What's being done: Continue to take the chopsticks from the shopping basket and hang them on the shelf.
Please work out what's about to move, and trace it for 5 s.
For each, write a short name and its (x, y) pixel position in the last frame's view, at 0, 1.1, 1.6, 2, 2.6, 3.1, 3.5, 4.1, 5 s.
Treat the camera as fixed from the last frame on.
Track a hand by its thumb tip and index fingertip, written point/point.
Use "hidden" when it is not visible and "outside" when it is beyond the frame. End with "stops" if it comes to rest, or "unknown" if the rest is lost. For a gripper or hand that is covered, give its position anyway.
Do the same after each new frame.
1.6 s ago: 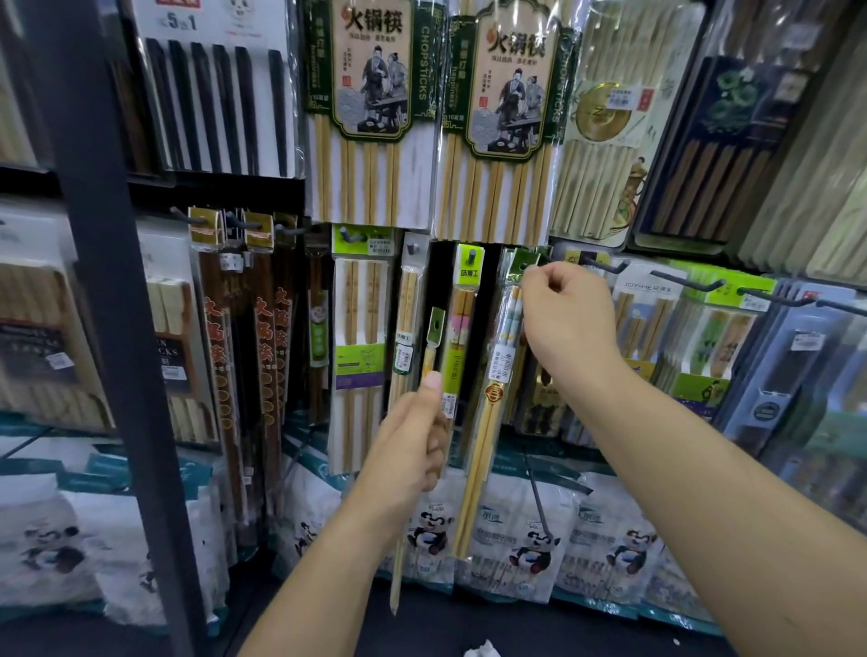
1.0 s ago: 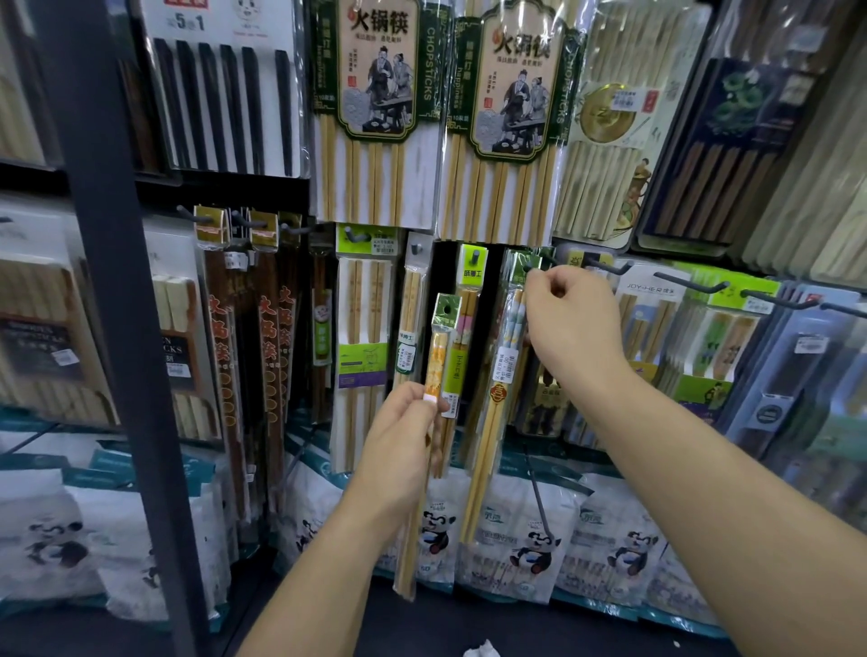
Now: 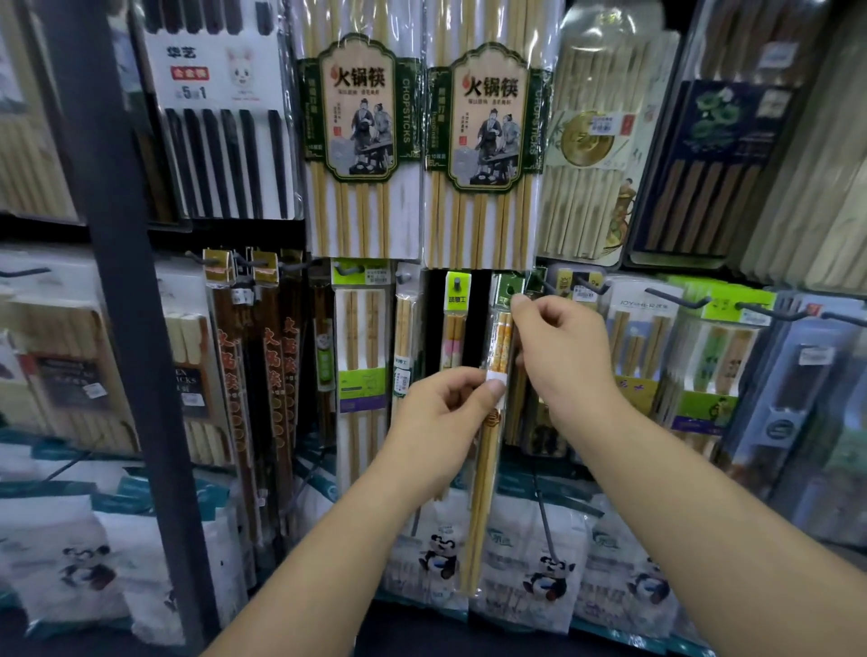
orange-patterned chopstick pack: (490, 431) (498, 394) (491, 392) (498, 383) (492, 366) (488, 369) hidden hidden hidden
left hand: (500, 377)/(515, 384) (507, 346)/(484, 328) (502, 315)/(483, 308) (501, 303)/(488, 305) (508, 335)/(469, 329) (433, 581)/(438, 579) outside outside outside
right hand: (519, 291)/(517, 336) (513, 338)/(511, 317) (505, 359)/(508, 323) (511, 345)/(508, 319) (504, 377)/(509, 345) outside/(492, 631) outside outside outside

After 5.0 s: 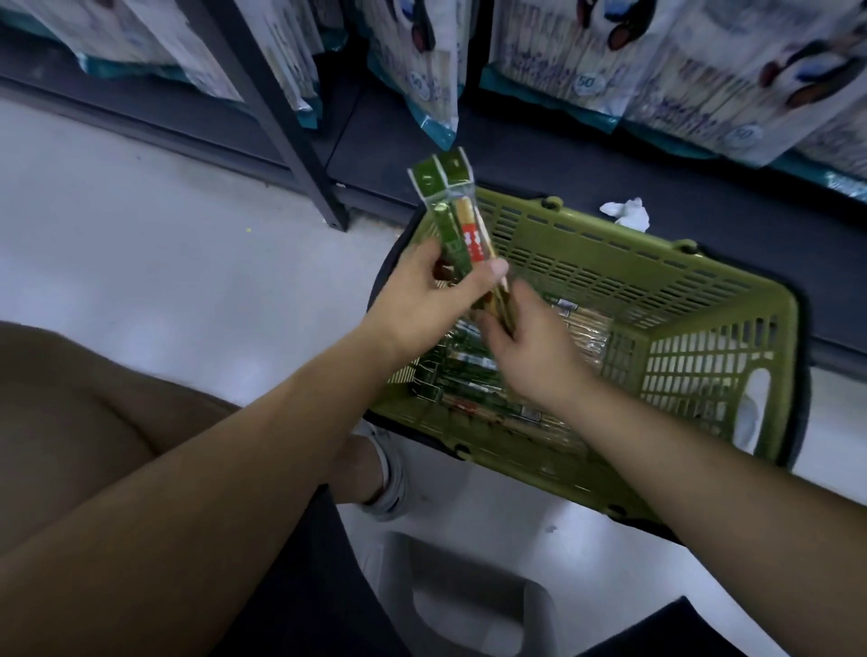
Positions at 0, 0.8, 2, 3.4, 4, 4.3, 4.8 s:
bunch of green-topped chopstick packs: (481, 271) (384, 271) (372, 262) (397, 270) (724, 184) hidden hidden
left hand: (501, 258)/(481, 259) (396, 222)/(395, 258) (395, 225)/(387, 225) (426, 247)/(415, 243) outside/(819, 7) unknown
right hand: (476, 313)/(481, 297) (501, 363)/(511, 337) (462, 311)/(457, 299) (507, 318)/(523, 334) (721, 48)/(655, 86) unknown

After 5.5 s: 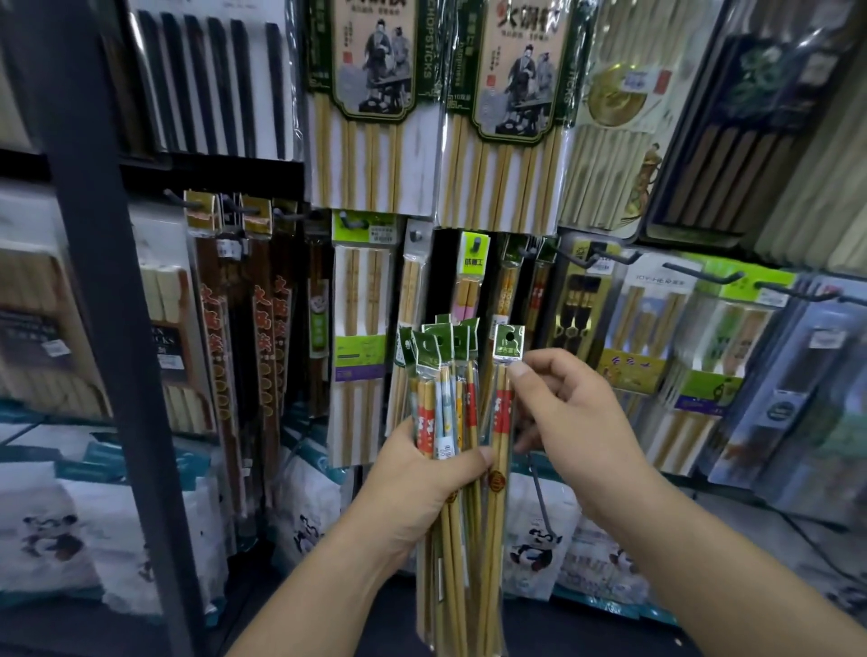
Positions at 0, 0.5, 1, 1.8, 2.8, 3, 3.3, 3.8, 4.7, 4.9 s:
bunch of green-topped chopstick packs: (450, 488) (448, 475) (431, 473) (431, 472) (425, 476) (426, 475) (423, 475) (424, 474) (434, 480) (423, 475)
red-banded chopstick pack: (497, 481) (520, 397) (514, 380) (500, 366) hidden hidden hidden hidden hidden hidden
red-banded chopstick pack: hidden hidden hidden hidden (518, 388) (511, 376) (512, 381) (511, 381) (504, 337) (504, 337)
blue-patterned chopstick pack: hidden hidden hidden hidden hidden hidden hidden hidden (468, 466) (488, 416)
left hand: (495, 454)/(469, 426) (480, 434)/(457, 419) (457, 432)/(442, 421) (463, 432)/(444, 418) (451, 430)/(439, 419) (451, 429)/(437, 418) (450, 430)/(438, 418) (454, 433)/(443, 420) (466, 437)/(451, 413) (454, 434)/(440, 420)
right hand: (513, 362)/(504, 370) (550, 268)/(530, 293) (544, 258)/(532, 288) (531, 262)/(519, 292) (534, 262)/(518, 285) (540, 253)/(527, 276) (539, 264)/(528, 288) (537, 266)/(527, 295) (450, 360)/(447, 365) (495, 300)/(482, 316)

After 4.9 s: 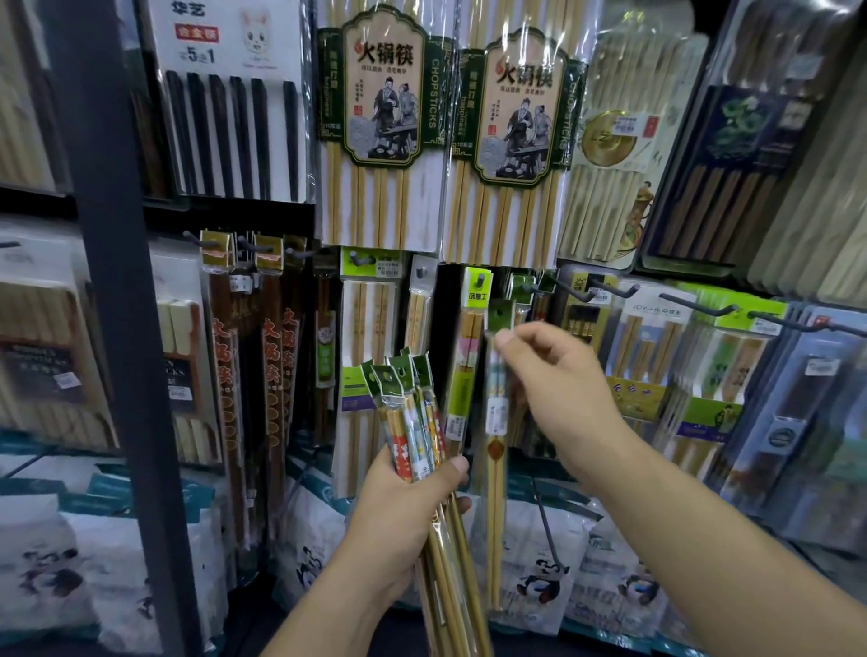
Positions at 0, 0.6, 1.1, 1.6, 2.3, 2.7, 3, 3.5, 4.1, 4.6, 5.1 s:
blue-patterned chopstick pack: (496, 448) (522, 424) (504, 391) (508, 372) (508, 372) hidden hidden hidden hidden hidden hidden
orange-patterned chopstick pack: hidden hidden hidden hidden (483, 501) (504, 413) (506, 418) (501, 385) hidden hidden hidden
red-banded chopstick pack: hidden hidden hidden hidden hidden hidden hidden hidden (497, 454) (513, 415) (506, 397)
left hand: (461, 464)/(447, 449) (462, 463)/(447, 450) (465, 463)/(450, 441) (482, 475)/(464, 444) (462, 463)/(460, 443) (452, 460)/(449, 444) (451, 459)/(448, 442) (456, 458)/(445, 439) (456, 466)/(458, 444) stops
right hand: (499, 333)/(487, 349) (541, 301)/(540, 340) (536, 295)/(520, 314) (454, 388)/(452, 398) (498, 362)/(491, 373) (542, 288)/(529, 303) (539, 297)/(527, 314) (530, 317)/(527, 347) (516, 331)/(503, 362) (538, 299)/(531, 336) (537, 311)/(527, 344)

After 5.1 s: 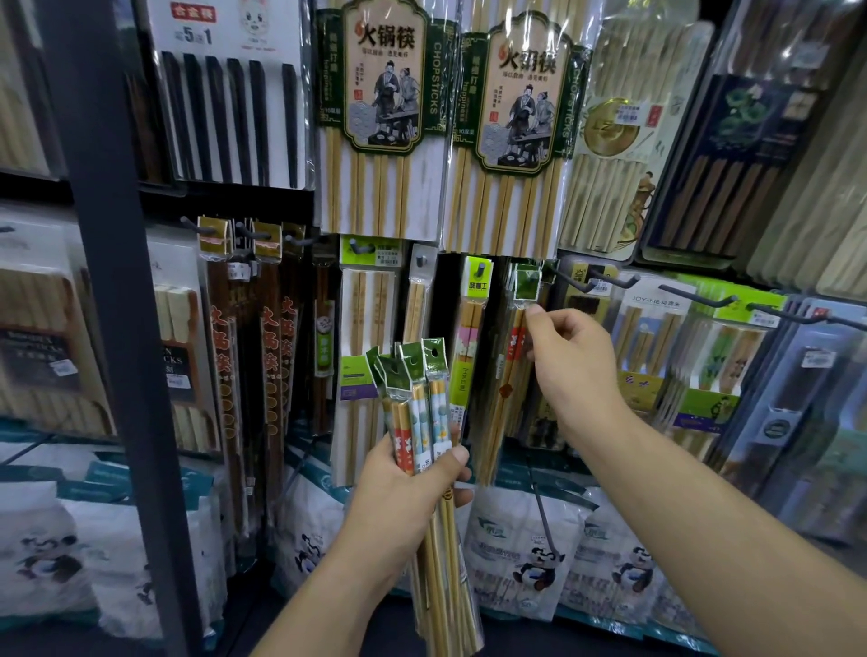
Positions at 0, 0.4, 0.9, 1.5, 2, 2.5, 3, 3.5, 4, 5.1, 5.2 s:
bunch of green-topped chopstick packs: (431, 496) (429, 503) (411, 497) (417, 496) (424, 500) (431, 509) (425, 504) (423, 503) (423, 505) (426, 498) (426, 497)
blue-patterned chopstick pack: hidden (456, 490) (494, 426) (531, 413) (504, 388) (503, 382) (503, 382) (503, 382) (503, 382) hidden hidden
green-backed chopstick pack: hidden hidden hidden hidden hidden (457, 509) (528, 420) (517, 416) (516, 415) hidden hidden
left hand: (458, 451)/(452, 433) (468, 453)/(459, 431) (437, 436)/(436, 437) (445, 442)/(449, 441) (456, 442)/(458, 426) (474, 450)/(473, 431) (459, 443)/(455, 446) (457, 444)/(452, 445) (457, 444)/(452, 445) (454, 439)/(441, 449) (453, 438)/(440, 451)
right hand: (537, 301)/(527, 334) (451, 386)/(449, 404) (520, 322)/(512, 347) (540, 296)/(537, 331) (535, 303)/(538, 332) (449, 389)/(455, 405) (544, 285)/(521, 305) (543, 286)/(542, 327) (544, 293)/(543, 329) (541, 298)/(528, 328) (541, 290)/(533, 326)

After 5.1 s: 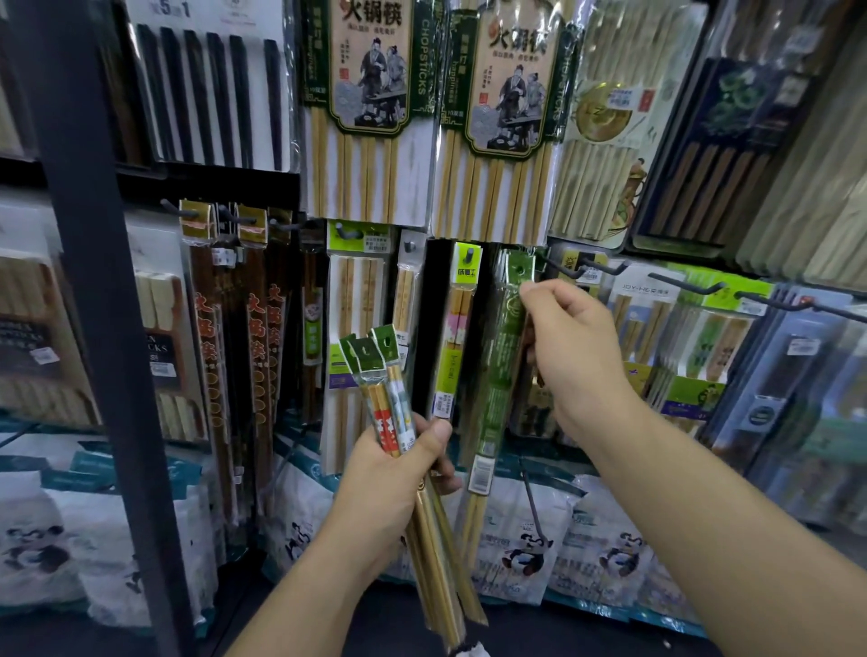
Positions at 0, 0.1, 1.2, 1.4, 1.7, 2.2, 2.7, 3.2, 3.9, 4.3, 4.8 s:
bunch of green-topped chopstick packs: (413, 485) (413, 484) (412, 485) (411, 486) (415, 487) (420, 492) (402, 494) (402, 502) (428, 495) (412, 490) (414, 496)
green-backed chopstick pack: (493, 409) (497, 405) (490, 382) (480, 373) (486, 354) (486, 354) hidden hidden hidden hidden hidden
blue-patterned chopstick pack: hidden hidden hidden hidden hidden (430, 485) (494, 408) (506, 407) (495, 362) stops
red-banded chopstick pack: hidden hidden hidden hidden hidden hidden hidden hidden (427, 484) (470, 427) (505, 409)
left hand: (442, 426)/(429, 436) (441, 426)/(428, 438) (443, 426)/(430, 434) (443, 426)/(431, 434) (451, 429)/(440, 436) (469, 441)/(460, 448) (426, 411)/(428, 458) (424, 401)/(423, 448) (429, 409)/(440, 428) (405, 408)/(425, 434) (412, 415)/(428, 439)
right hand: (530, 284)/(516, 315) (530, 277)/(521, 312) (522, 272)/(524, 313) (519, 272)/(520, 316) (497, 310)/(495, 336) (418, 390)/(427, 398) (513, 289)/(506, 310) (526, 277)/(521, 304) (443, 364)/(445, 388) (498, 306)/(484, 336) (529, 283)/(531, 322)

